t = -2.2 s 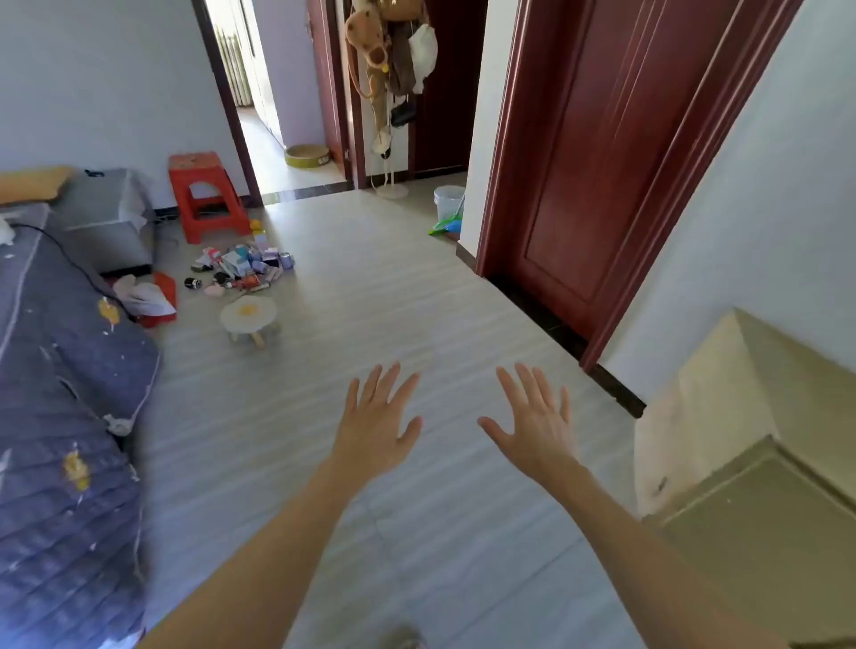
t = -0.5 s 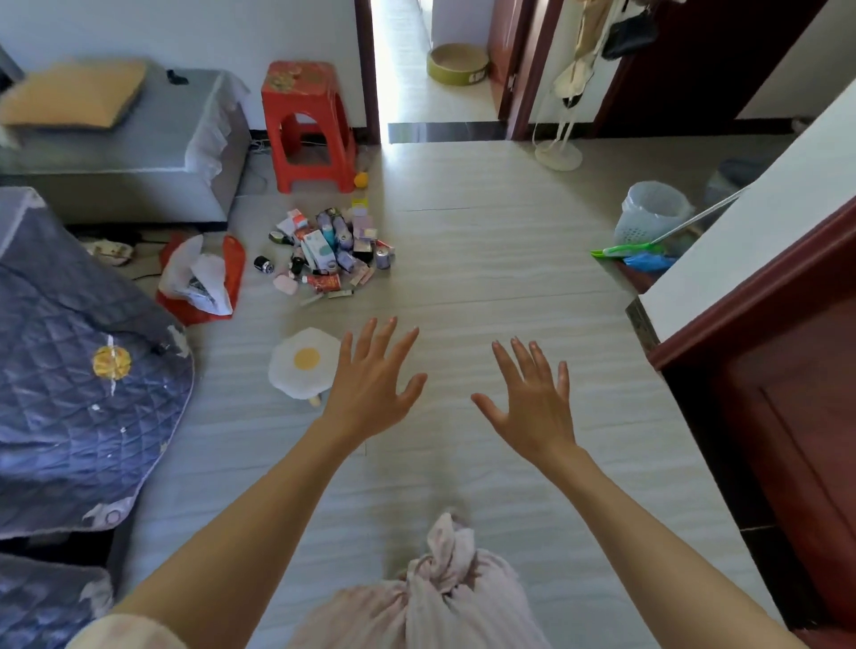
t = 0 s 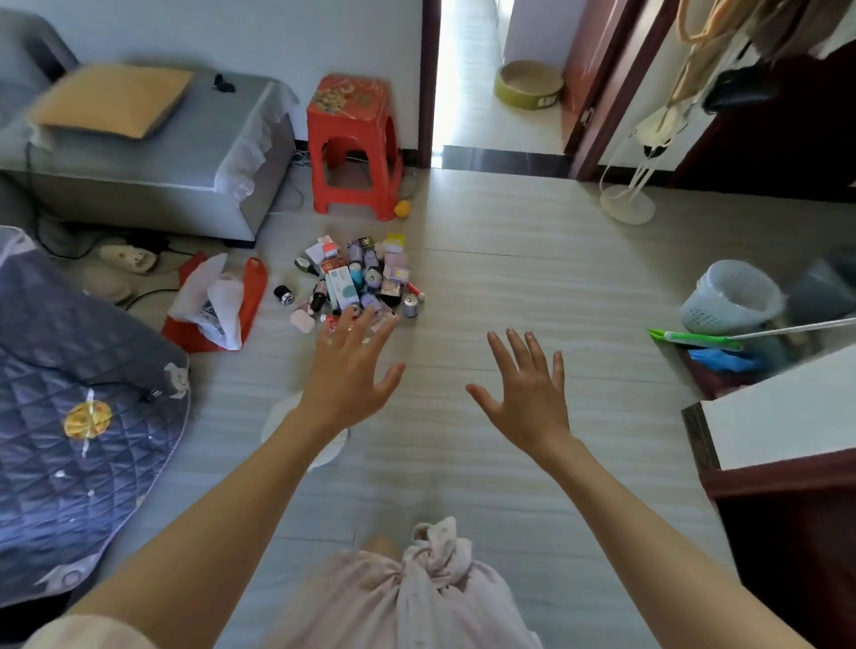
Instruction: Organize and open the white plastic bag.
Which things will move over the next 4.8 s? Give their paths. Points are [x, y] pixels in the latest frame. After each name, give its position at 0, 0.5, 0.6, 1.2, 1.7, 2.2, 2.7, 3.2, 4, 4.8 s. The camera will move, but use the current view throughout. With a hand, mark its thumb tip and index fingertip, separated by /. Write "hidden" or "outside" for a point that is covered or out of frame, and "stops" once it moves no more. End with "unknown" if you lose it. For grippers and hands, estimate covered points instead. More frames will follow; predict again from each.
white plastic bag with blue print: [210, 301] [210, 301] [210, 301] [210, 301] [210, 301] [210, 301] [210, 301] [210, 301] [209, 305] [260, 285]
left hand: [402, 362]/[389, 317] [379, 198]/[366, 185] [370, 174]/[358, 168] [321, 119]/[306, 107] [257, 109]/[249, 114] [256, 219]/[255, 216] [270, 258]/[267, 250] [248, 291]/[244, 277] [235, 305]/[228, 296] [285, 302]/[294, 288]
right hand: [469, 380]/[493, 327] [427, 214]/[442, 180] [419, 186]/[433, 156] [356, 123]/[361, 102] [282, 119]/[290, 114] [276, 216]/[283, 207] [293, 262]/[292, 243] [279, 277]/[269, 256] [265, 288]/[260, 273] [293, 257]/[304, 257]

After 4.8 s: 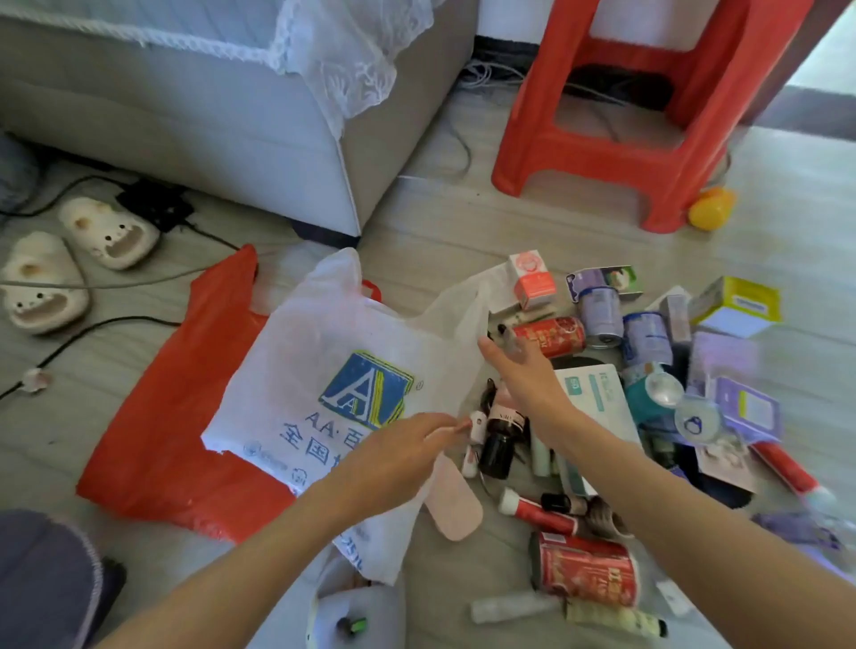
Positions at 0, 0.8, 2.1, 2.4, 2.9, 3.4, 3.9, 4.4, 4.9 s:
white plastic bag with blue print: [350, 395] [343, 417] [645, 359] [549, 398] [462, 430] [500, 455] [464, 390] [478, 434] [493, 442]
left hand: [418, 472]/[458, 434] [358, 404]/[381, 401] [657, 230]/[648, 161] [614, 229]/[611, 270] [675, 195]/[643, 190] [736, 349]/[670, 249] [628, 84]/[577, 110] [435, 176]/[458, 147] [654, 123]/[613, 133]
right hand: [479, 333]/[500, 325] [447, 387]/[450, 374] outside outside [602, 363]/[657, 183] [703, 294]/[702, 358] [730, 250]/[778, 199] [781, 230]/[796, 208] [706, 215]/[799, 172]

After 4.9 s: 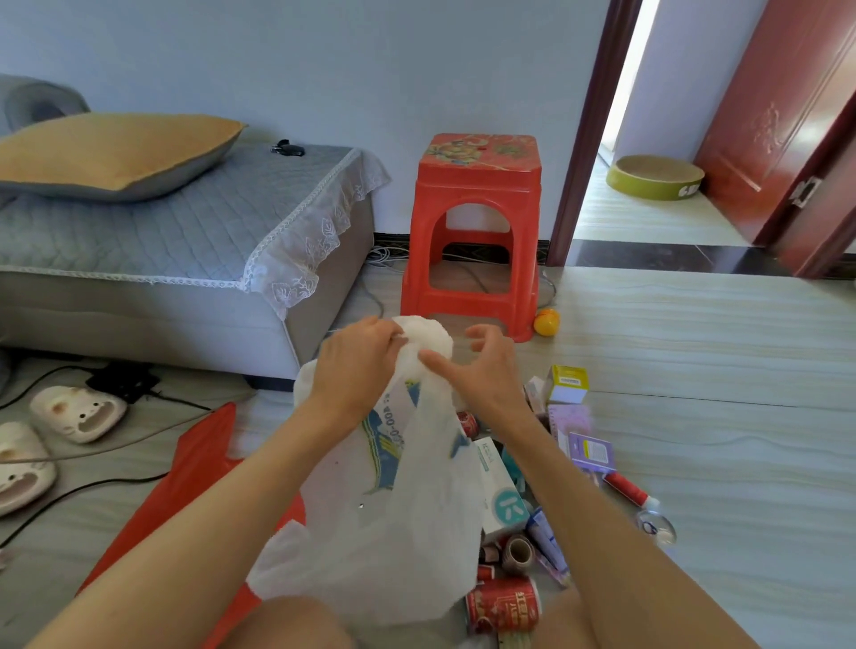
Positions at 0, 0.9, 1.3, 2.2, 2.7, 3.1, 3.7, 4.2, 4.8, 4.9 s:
white plastic bag with blue print: [391, 482] [420, 481] [431, 482] [398, 481] [431, 467] [407, 456] [410, 474] [461, 510] [454, 452] [467, 459]
left hand: [401, 325]/[395, 326] [404, 383]/[401, 341] [386, 356]/[393, 352] [318, 377]/[312, 398] [430, 406]/[433, 386] [370, 346]/[377, 347] [360, 355]/[373, 362] [461, 401]/[474, 339] [384, 343]/[385, 364] [387, 355]/[380, 372]
right hand: [423, 352]/[464, 330] [465, 357]/[448, 360] [451, 378]/[470, 356] [459, 393]/[456, 397] [450, 356]/[441, 364] [441, 337]/[439, 332] [428, 376]/[429, 364] [469, 347]/[476, 346] [505, 357]/[504, 347] [524, 348]/[513, 349]

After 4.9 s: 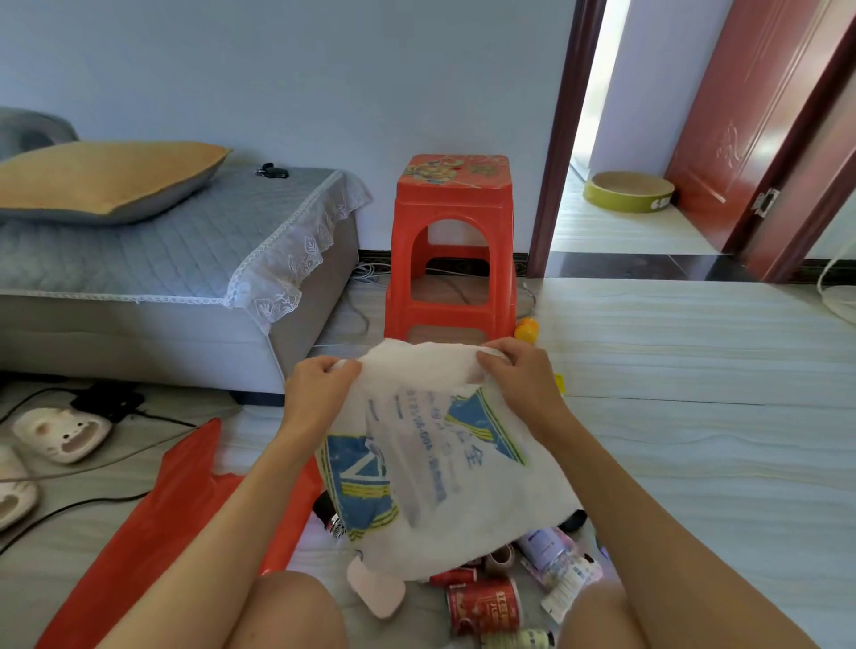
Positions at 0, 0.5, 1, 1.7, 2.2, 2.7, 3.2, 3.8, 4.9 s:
white plastic bag with blue print: [435, 455] [451, 478] [511, 498] [759, 614] [730, 550] [755, 554] [743, 570] [707, 546] [756, 578]
left hand: [359, 360]/[352, 376] [405, 353]/[409, 359] [475, 363]/[473, 368] [663, 501]/[651, 500] [654, 478]/[648, 486] [725, 511]/[720, 487] [650, 588]/[678, 600] [621, 616]/[641, 599] [638, 588]/[650, 599]
right hand: [485, 349]/[476, 351] [470, 374]/[493, 335] [661, 436]/[650, 452] outside [717, 612]/[721, 625] [769, 638]/outside [732, 562]/[719, 522] [722, 547]/[721, 512] [756, 640]/outside

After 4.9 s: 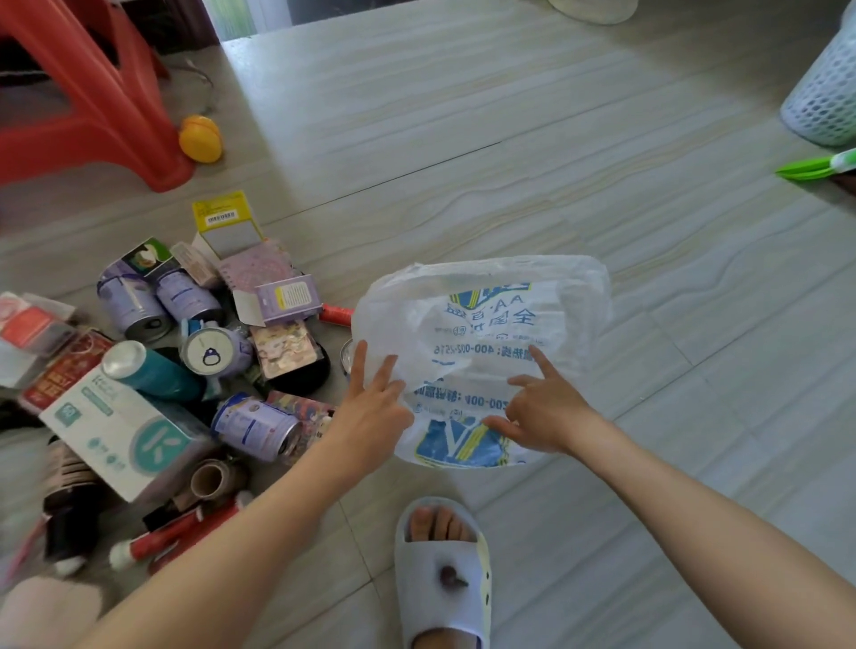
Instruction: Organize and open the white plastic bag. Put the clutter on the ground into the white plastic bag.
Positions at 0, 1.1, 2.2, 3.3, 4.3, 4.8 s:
white plastic bag with blue print: [479, 355] [493, 324] [494, 343] [503, 334] stops
purple pull-tab can: [349, 357] [349, 357] [349, 357] [353, 370] [505, 353] [496, 359]
small beige cream tube: [318, 455] [318, 455] [318, 455] hidden [445, 348] [433, 364]
left hand: [371, 431]/[385, 435] [340, 453]/[355, 417] [420, 419]/[451, 377] [324, 467]/[319, 426] [443, 350]/[441, 324] [284, 465]/[270, 410]
right hand: [485, 416]/[522, 432] [462, 440]/[442, 424] [591, 384]/[587, 319] [365, 374]/[334, 338] [499, 359]/[521, 322] [334, 462]/[346, 410]

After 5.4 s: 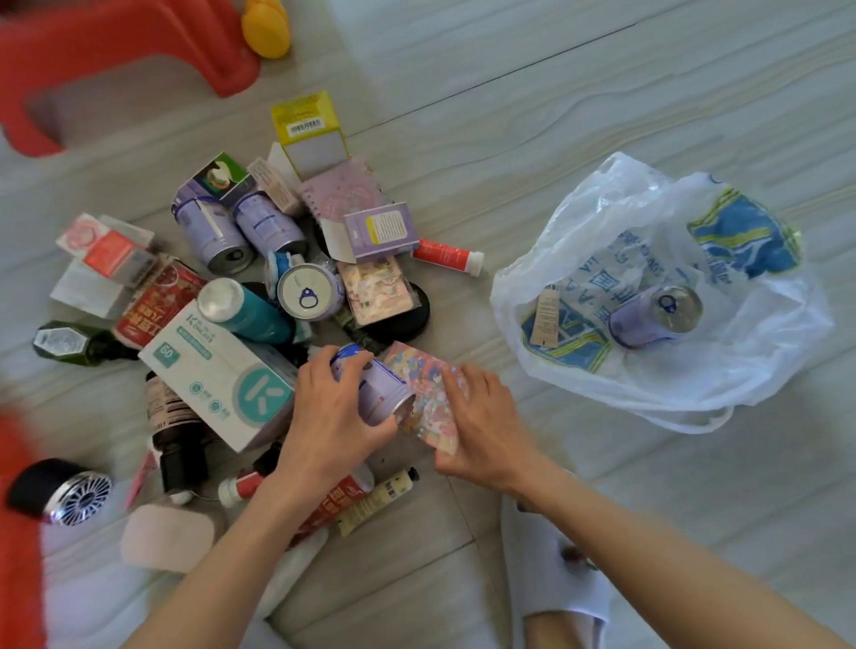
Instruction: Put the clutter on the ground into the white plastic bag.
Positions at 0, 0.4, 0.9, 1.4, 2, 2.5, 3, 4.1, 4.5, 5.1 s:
purple can with blue-and-white label: [372, 384] [477, 331] [586, 310] [610, 328] [584, 326] stops
pink cartoon-printed box: [425, 393] [588, 349] [658, 266] [679, 278] [650, 266] stops
roll of brown twine: [316, 431] [316, 431] [316, 431] [316, 431] [316, 431] [326, 429] [337, 427] [554, 266] [509, 292] [509, 292]
pale yellow tube with black cap: [377, 500] [377, 500] [377, 500] [377, 500] [377, 500] [377, 500] [403, 476] [569, 272] stops
red drink can: [336, 500] [336, 500] [336, 500] [336, 500] [336, 500] [336, 500] [336, 500] [336, 500] [336, 500] [289, 506]
left hand: [396, 411]/[370, 347] [510, 369]/[477, 298] [600, 341]/[595, 281] [599, 331]/[609, 291] [529, 262]/[523, 260] [329, 452]/[334, 408] [340, 454]/[327, 418] [575, 274]/[565, 252] [477, 368]/[486, 317] [305, 526]/[269, 482]
right hand: [436, 447]/[451, 376] [580, 410]/[640, 337] [639, 275]/[681, 265] [670, 283]/[698, 269] [623, 306]/[667, 258] [409, 475]/[400, 439] [425, 461]/[415, 447] [624, 298]/[633, 284] [556, 343]/[554, 322] [356, 504]/[322, 439]

